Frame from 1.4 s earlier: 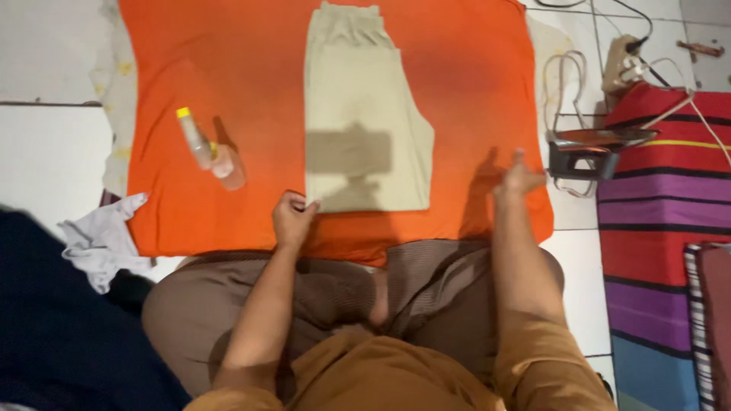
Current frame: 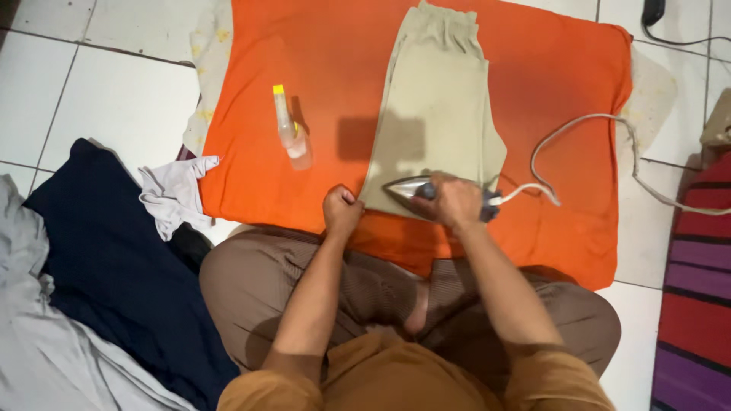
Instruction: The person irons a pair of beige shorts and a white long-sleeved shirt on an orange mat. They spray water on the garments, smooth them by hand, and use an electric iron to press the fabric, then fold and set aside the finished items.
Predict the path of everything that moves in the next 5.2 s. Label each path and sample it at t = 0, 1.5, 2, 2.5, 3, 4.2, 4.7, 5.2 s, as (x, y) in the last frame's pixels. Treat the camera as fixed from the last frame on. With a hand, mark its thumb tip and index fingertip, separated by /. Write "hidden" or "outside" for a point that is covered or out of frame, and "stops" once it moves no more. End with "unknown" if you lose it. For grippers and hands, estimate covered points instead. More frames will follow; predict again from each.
beige shorts: (434, 114) (429, 111) (429, 111) (429, 111) (446, 128) (438, 140) (434, 134) (435, 141)
electric iron: (440, 196) (438, 93) (431, 96) (512, 141) (569, 197) (569, 197) (566, 170) (439, 170)
left hand: (359, 198)/(350, 200) (411, 206)/(425, 174) (408, 212)/(425, 179) (408, 220)/(426, 186) (385, 201)/(403, 181) (428, 158)/(429, 119) (369, 158)/(362, 164) (364, 175)/(364, 178)
right hand: (410, 198)/(429, 180) (414, 82)/(436, 70) (409, 85)/(424, 77) (498, 120)/(519, 117) (462, 229)/(456, 203) (451, 144)/(469, 117) (549, 143)/(573, 147) (413, 162)/(434, 155)

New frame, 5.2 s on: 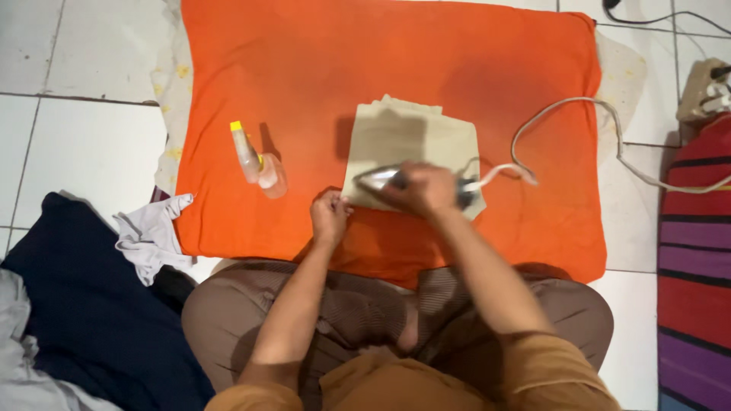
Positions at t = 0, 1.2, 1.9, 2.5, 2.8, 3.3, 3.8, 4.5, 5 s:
beige shorts: (411, 151) (407, 165) (434, 169) (427, 169) (419, 183) (403, 179) (403, 160) (394, 152) (392, 162)
electric iron: (413, 187) (438, 127) (596, 212) (596, 212) (590, 205) (545, 188) (403, 196) (395, 187) (445, 181)
left hand: (344, 195)/(344, 198) (373, 182)/(345, 158) (378, 187)/(368, 189) (393, 171)/(365, 135) (394, 203)/(379, 167) (373, 198)/(361, 208) (361, 206)/(353, 209) (358, 203)/(353, 207) (396, 185)/(374, 156)
right hand: (385, 182)/(407, 171) (418, 117)/(440, 110) (403, 221)/(400, 169) (488, 136)/(466, 133) (536, 163)/(553, 155) (525, 172)/(554, 171) (375, 179)/(396, 168) (369, 181)/(390, 167) (421, 178)/(446, 165)

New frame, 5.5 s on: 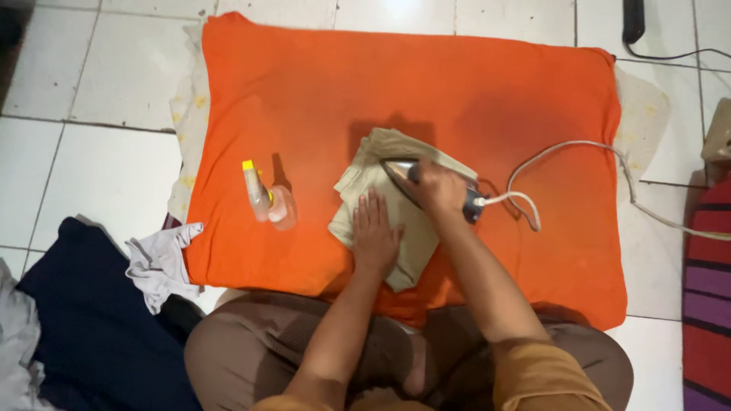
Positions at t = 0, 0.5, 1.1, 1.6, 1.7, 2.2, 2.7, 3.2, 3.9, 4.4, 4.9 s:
beige shorts: (397, 203) (419, 190) (416, 191) (399, 182) (401, 174) (383, 210) (401, 254) outside outside outside outside
electric iron: (432, 188) (533, 223) (695, 202) (687, 212) stops
left hand: (402, 223)/(378, 190) (453, 222)/(435, 186) (481, 229)/(467, 187) (375, 217)/(351, 230) (389, 216)/(377, 231) (359, 250)/(357, 243) (357, 280)/(364, 253) (685, 342)/(715, 296) outside (717, 355)/(722, 341) (456, 257)/(433, 230)
right hand: (401, 169)/(423, 160) (511, 208)/(537, 207) (696, 209)/(709, 213) (542, 189)/(540, 188) (493, 178)/(497, 178) (432, 205)/(454, 192) (454, 245)/(448, 238) outside outside outside (505, 285)/(551, 240)

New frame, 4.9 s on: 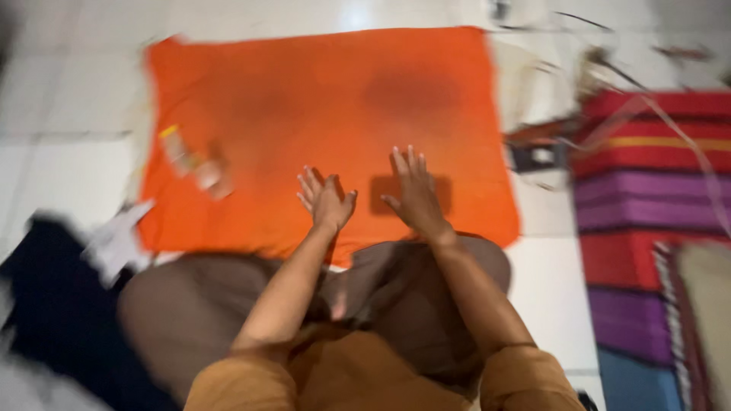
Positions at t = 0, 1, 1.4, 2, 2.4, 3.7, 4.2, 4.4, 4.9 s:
light grey trousers: (25, 386) (64, 405) (158, 390) (338, 176) (407, 104) (422, 162) (426, 165) (423, 166) (421, 160)
left hand: (354, 195)/(335, 177) outside (109, 351)/(113, 342) (170, 172)/(161, 160) (331, 115)/(317, 116) (388, 217)/(391, 210) (408, 232)/(408, 218) (406, 209)/(399, 196) (397, 206)/(392, 191)
right hand: (383, 200)/(396, 150) (116, 372)/(62, 353) (103, 332)/(71, 331) (367, 89)/(350, 65) (397, 160)/(394, 127) (418, 198)/(425, 197) (438, 198)/(437, 188) (415, 194)/(419, 187) (411, 193)/(417, 178)

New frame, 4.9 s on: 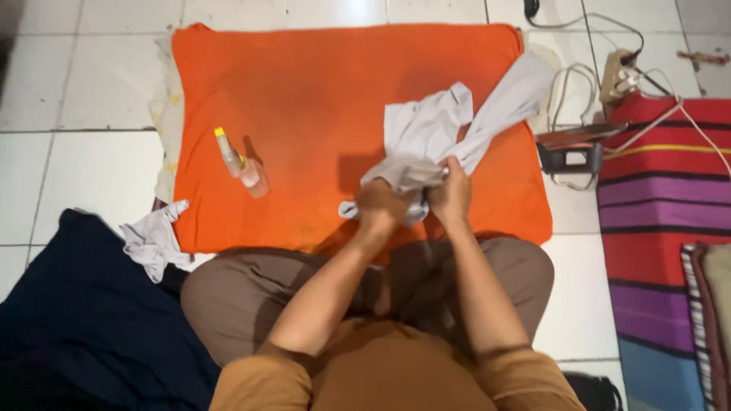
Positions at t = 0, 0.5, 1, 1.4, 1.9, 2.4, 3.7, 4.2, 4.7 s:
spray bottle with yellow nozzle: (240, 163) (240, 163) (240, 163) (240, 163) (240, 163) (240, 163) (254, 155) (496, 166) (595, 237)
light grey trousers: (432, 148) (430, 154) (435, 147) (435, 149) (439, 163) (400, 173) (436, 178) (425, 175) (424, 177)
left hand: (413, 192)/(408, 177) (418, 195)/(412, 176) (412, 198)/(398, 174) (400, 209)/(421, 165) (383, 201)/(393, 192) (360, 162)/(390, 155) (328, 205)/(334, 200) (386, 188)/(389, 179) (452, 165)/(456, 172)
right hand: (424, 181)/(432, 165) (439, 171)/(448, 164) (431, 197)/(429, 186) (415, 227)/(411, 206) (385, 217)/(382, 210) (417, 157)/(418, 127) (247, 171)/(254, 152) (484, 164)/(491, 164) (578, 225)/(595, 228)

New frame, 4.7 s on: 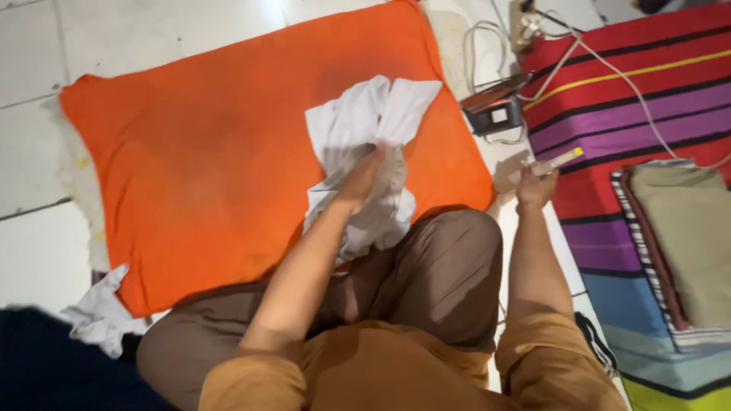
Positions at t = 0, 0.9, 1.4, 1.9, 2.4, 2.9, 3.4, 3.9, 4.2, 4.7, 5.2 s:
light grey trousers: (365, 166) (370, 135) (377, 56) (426, 21) (248, 131) (243, 122) (244, 123) (245, 120) (245, 131) (243, 162) (243, 161)
left hand: (378, 148)/(389, 153) (252, 141)/(247, 133) unknown
right hand: (523, 165)/(538, 164) (449, 83)/(442, 71) (479, 17)/outside outside (226, 263)/(199, 242) (404, 117)/(416, 112) (414, 110)/(414, 110) (405, 114)/(412, 118) (438, 120)/(450, 119) (451, 167)/(455, 162) (356, 70)/(359, 51)

